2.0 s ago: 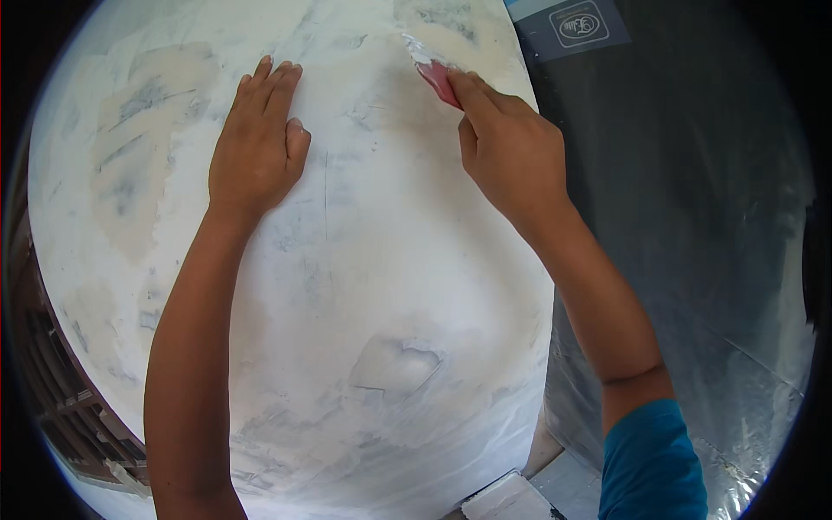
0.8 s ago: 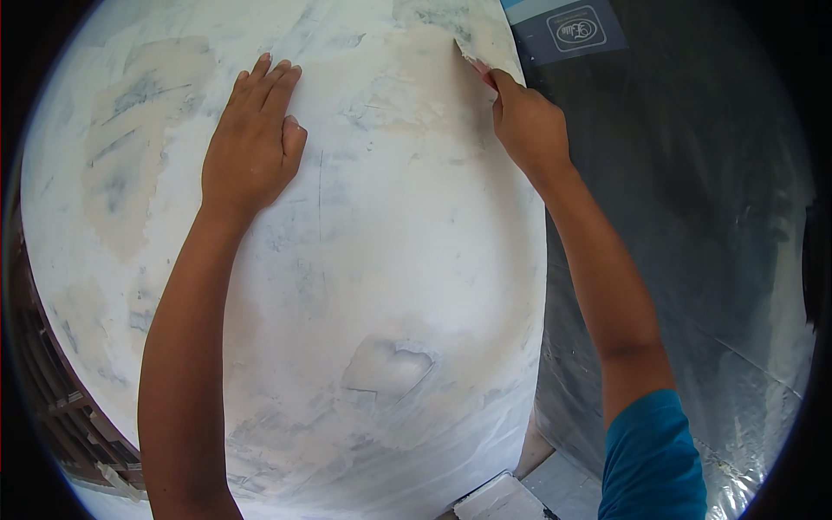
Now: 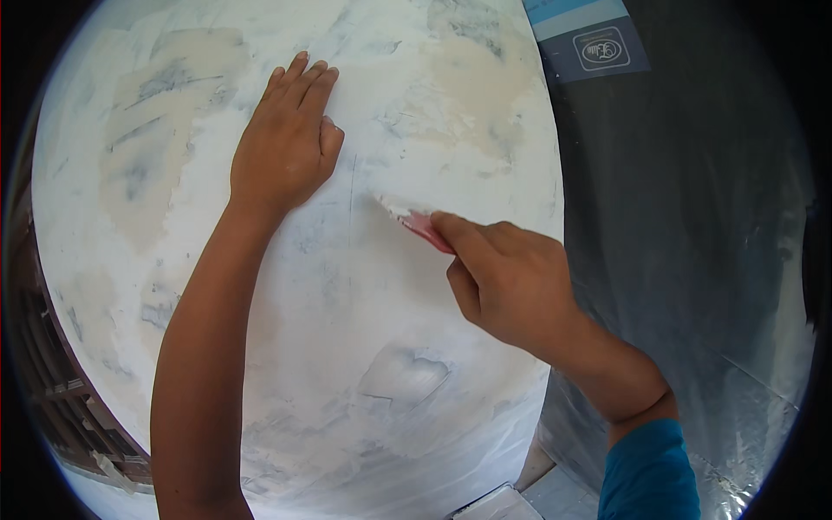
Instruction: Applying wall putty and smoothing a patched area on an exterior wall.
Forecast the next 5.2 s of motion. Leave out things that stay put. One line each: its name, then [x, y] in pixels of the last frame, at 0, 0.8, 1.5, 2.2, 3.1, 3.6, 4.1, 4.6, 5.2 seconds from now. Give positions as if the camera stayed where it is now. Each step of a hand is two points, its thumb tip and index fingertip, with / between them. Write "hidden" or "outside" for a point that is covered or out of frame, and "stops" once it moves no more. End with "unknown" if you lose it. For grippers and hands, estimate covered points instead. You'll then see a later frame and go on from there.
red plastic putty scraper: [415, 221] [450, 83] [418, 252] [430, 217] [415, 270] [422, 331] [479, 504] outside outside
left hand: [316, 117]/[335, 70] [326, 111]/[346, 64] [314, 114]/[338, 67] [311, 117]/[334, 70] [311, 117]/[334, 71] [324, 115]/[342, 67] [396, 492]/[390, 470] outside outside
right hand: [469, 230]/[442, 196] [485, 130]/[470, 104] [428, 299]/[419, 258] [475, 242]/[460, 201] [455, 277]/[446, 244] [436, 371]/[417, 339] [490, 510]/[490, 505] outside outside

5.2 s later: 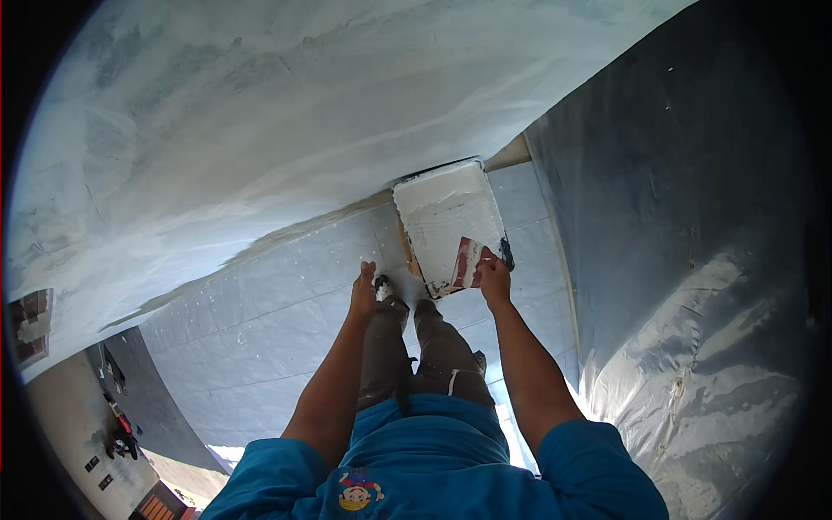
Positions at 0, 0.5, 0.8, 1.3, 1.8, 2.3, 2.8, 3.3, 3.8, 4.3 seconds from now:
red plastic putty scraper: [472, 263] [440, 235] [432, 239] [430, 238] [441, 242] [419, 237] [432, 245] [429, 247] [434, 244] [448, 237]
left hand: [359, 260]/[370, 261] [390, 239]/[404, 245] [389, 240]/[406, 243] unknown
right hand: [479, 262]/[482, 264] [449, 234]/[450, 231] [439, 237]/[439, 234] [440, 238]/[438, 233] [447, 240]/[446, 239] [429, 237]/[432, 237] [441, 242]/[444, 241] [439, 240]/[440, 243] [444, 238]/[441, 240] [462, 237]/[458, 235]

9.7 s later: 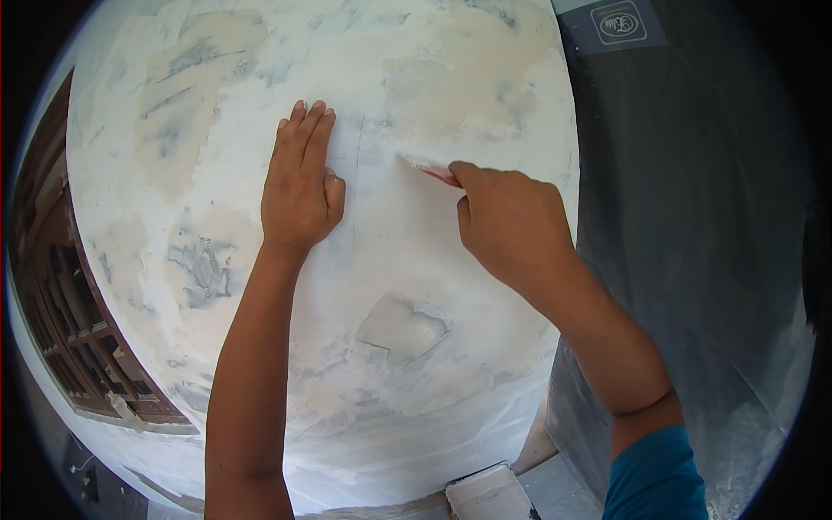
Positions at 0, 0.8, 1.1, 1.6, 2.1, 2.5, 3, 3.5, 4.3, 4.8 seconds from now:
red plastic putty scraper: [434, 170] [443, 65] [417, 182] [446, 270] [482, 275] [501, 135] [491, 361] [518, 509] outside [486, 509]
right hand: [474, 197]/[466, 184] [462, 113]/[455, 79] [455, 207]/[442, 176] [482, 297]/[469, 270] [504, 301]/[493, 274] [501, 177]/[501, 142] [503, 388]/[494, 372] [511, 515]/[511, 507] outside [490, 504]/[494, 506]

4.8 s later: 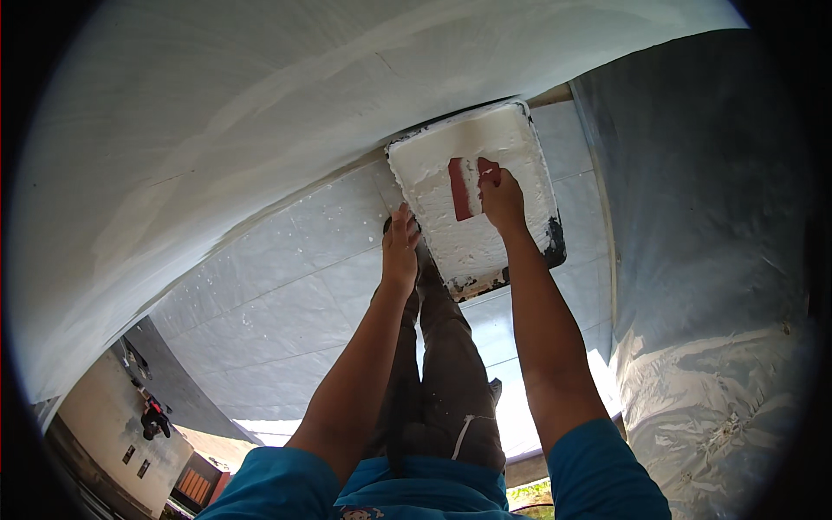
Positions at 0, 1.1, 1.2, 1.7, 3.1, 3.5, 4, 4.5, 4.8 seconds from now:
red plastic putty scraper: [471, 186] [443, 183] [431, 193] [441, 162] [435, 214] [446, 213] [439, 214] stops
right hand: [480, 179]/[484, 180] [445, 182]/[450, 178] [445, 182]/[450, 176] [461, 172]/[456, 166] [449, 211]/[451, 205] [457, 210]/[461, 206] [453, 204]/[457, 204] stops

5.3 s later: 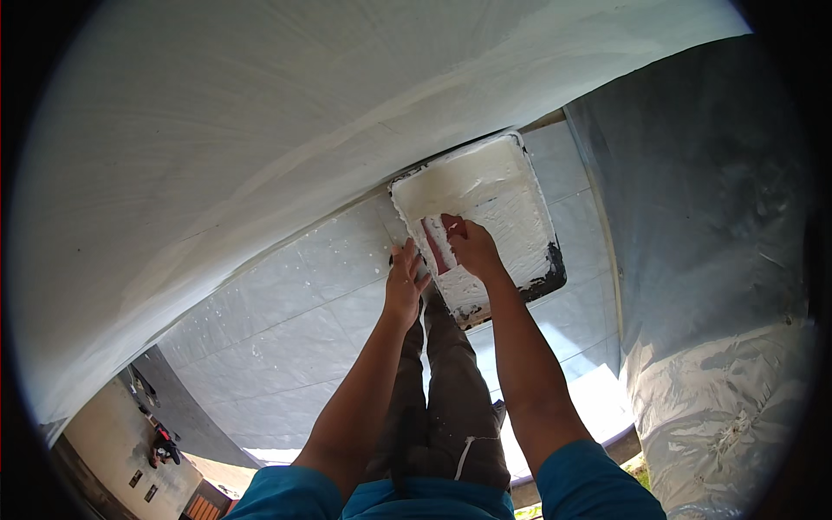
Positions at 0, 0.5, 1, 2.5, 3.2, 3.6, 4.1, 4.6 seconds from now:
red plastic putty scraper: [439, 242] [447, 249] [454, 259] [487, 238] hidden hidden hidden hidden
right hand: [451, 235]/[453, 234] [455, 243]/[456, 240] [462, 247]/[457, 246] [505, 251]/[496, 229] unknown

